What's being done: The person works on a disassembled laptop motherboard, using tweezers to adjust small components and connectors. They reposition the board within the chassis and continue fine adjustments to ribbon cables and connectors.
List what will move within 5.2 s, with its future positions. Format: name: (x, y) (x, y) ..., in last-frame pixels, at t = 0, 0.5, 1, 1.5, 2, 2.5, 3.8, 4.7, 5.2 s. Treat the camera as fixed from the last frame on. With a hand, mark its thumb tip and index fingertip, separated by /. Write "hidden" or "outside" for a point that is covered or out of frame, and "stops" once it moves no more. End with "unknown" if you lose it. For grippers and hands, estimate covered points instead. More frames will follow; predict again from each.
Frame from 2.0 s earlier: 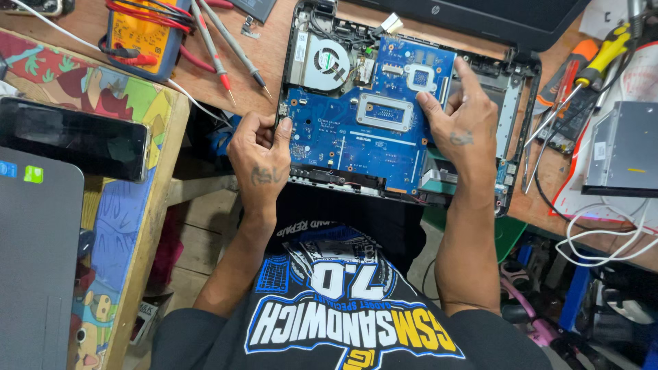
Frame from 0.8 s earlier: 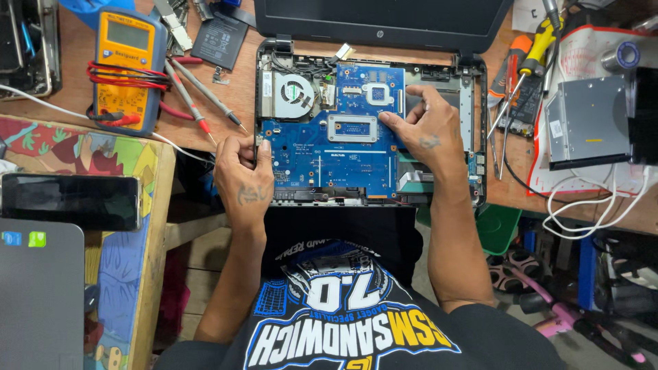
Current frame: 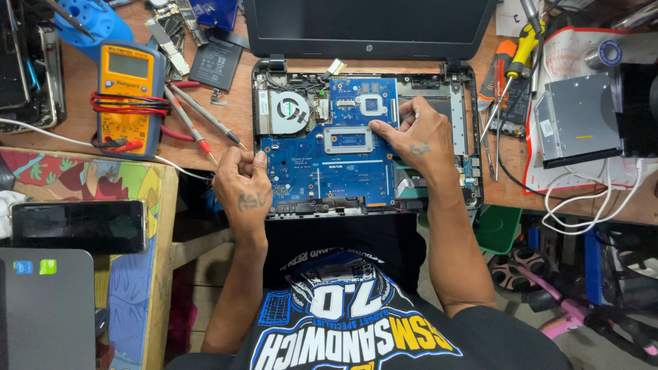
left hand: (262, 152)/(258, 163) (256, 152)/(249, 162) (248, 159)/(248, 161) (254, 151)/(248, 163) (261, 147)/(244, 148) (278, 126)/(269, 115) (300, 127)/(268, 86) (266, 121)/(248, 106) (266, 122)/(248, 102)
right hand: (373, 127)/(401, 118) (373, 122)/(396, 119) (370, 128)/(399, 107) (372, 123)/(397, 105) (375, 114)/(393, 106) (374, 118)/(392, 103) (369, 124)/(393, 91) (372, 118)/(391, 83) (373, 125)/(394, 91)

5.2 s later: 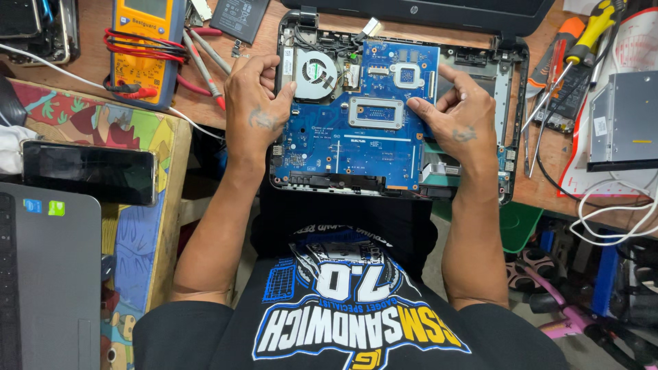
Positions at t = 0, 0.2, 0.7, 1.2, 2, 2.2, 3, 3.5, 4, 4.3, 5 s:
left hand: (293, 85)/(277, 60) (294, 86)/(278, 61) (273, 89)/(270, 81) (278, 82)/(273, 77) (282, 92)/(271, 89) (279, 91)/(272, 95) (280, 83)/(269, 84) (287, 78)/(274, 76) (366, 137)/(362, 113) (356, 91)/(351, 45) (349, 70)/(342, 46)
right hand: (410, 101)/(439, 65) (411, 102)/(440, 66) (417, 92)/(444, 62) (421, 88)/(444, 60) (426, 85)/(435, 72) (425, 82)/(435, 68) (419, 88)/(439, 60) (414, 93)/(435, 68) stops

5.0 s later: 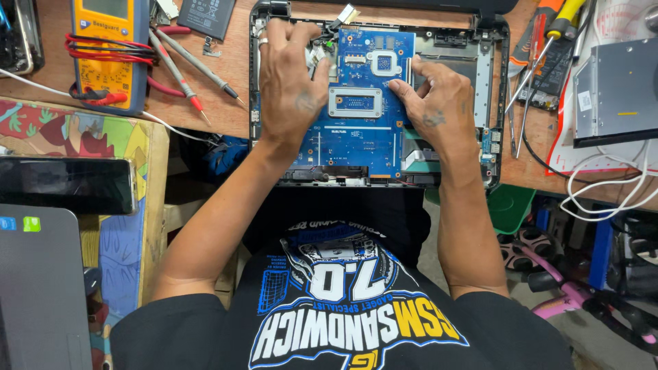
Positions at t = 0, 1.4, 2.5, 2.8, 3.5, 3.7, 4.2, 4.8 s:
left hand: (325, 60)/(315, 36) (396, 101)/(395, 54) (404, 137)/(406, 79) (397, 134)/(403, 76) (358, 115)/(372, 89) (337, 126)/(355, 103) (257, 107)/(270, 92) (296, 168)/(285, 160)
right hand: (393, 85)/(413, 59) (407, 84)/(411, 68) (428, 108)/(431, 96) (426, 133)/(428, 113) (422, 140)/(426, 119) (413, 134)/(425, 110) (385, 148)/(402, 116) (384, 148)/(400, 117)

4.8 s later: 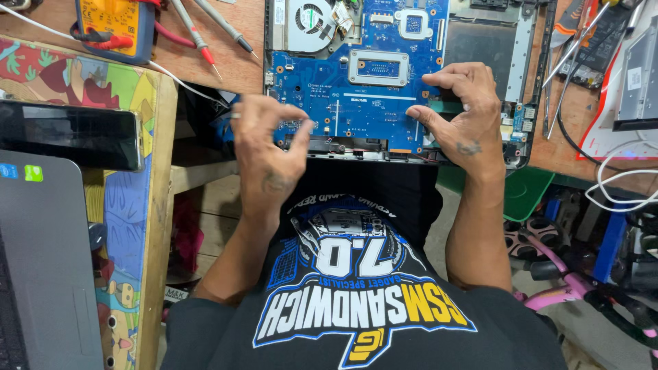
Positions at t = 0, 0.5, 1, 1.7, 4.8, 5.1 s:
left hand: (310, 126)/(299, 117) (329, 153)/(322, 138) (332, 142)/(323, 141) (424, 126)/(426, 121) (310, 133)/(311, 126) (304, 133)/(309, 126)
right hand: (406, 115)/(428, 80) (401, 110)/(422, 77) (404, 107)/(422, 79) (479, 88)/(492, 77) (542, 13)/outside (367, 149)/(352, 132)

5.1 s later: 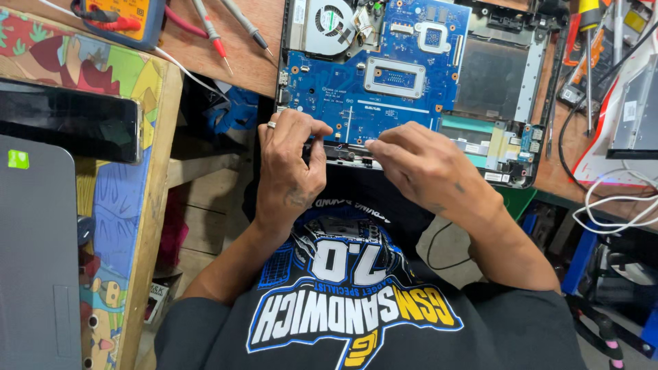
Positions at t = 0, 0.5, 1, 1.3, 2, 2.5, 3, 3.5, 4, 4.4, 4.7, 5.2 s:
metal tweezers: (362, 147) (351, 146) (352, 148) (349, 150) (370, 134) (352, 132) (345, 138) (345, 136) (347, 133) (349, 136) stops
left hand: (320, 140)/(326, 134) (321, 138)/(329, 133) (321, 139)/(329, 133) (320, 139)/(328, 133) (337, 148)/(332, 145) stops
right hand: (383, 161)/(371, 143) (372, 164)/(356, 144) (369, 165)/(357, 147) (371, 170)/(356, 150) (383, 146)/(376, 129) (355, 141)/(354, 131) (350, 147)/(347, 136) (348, 144)/(347, 133) stops

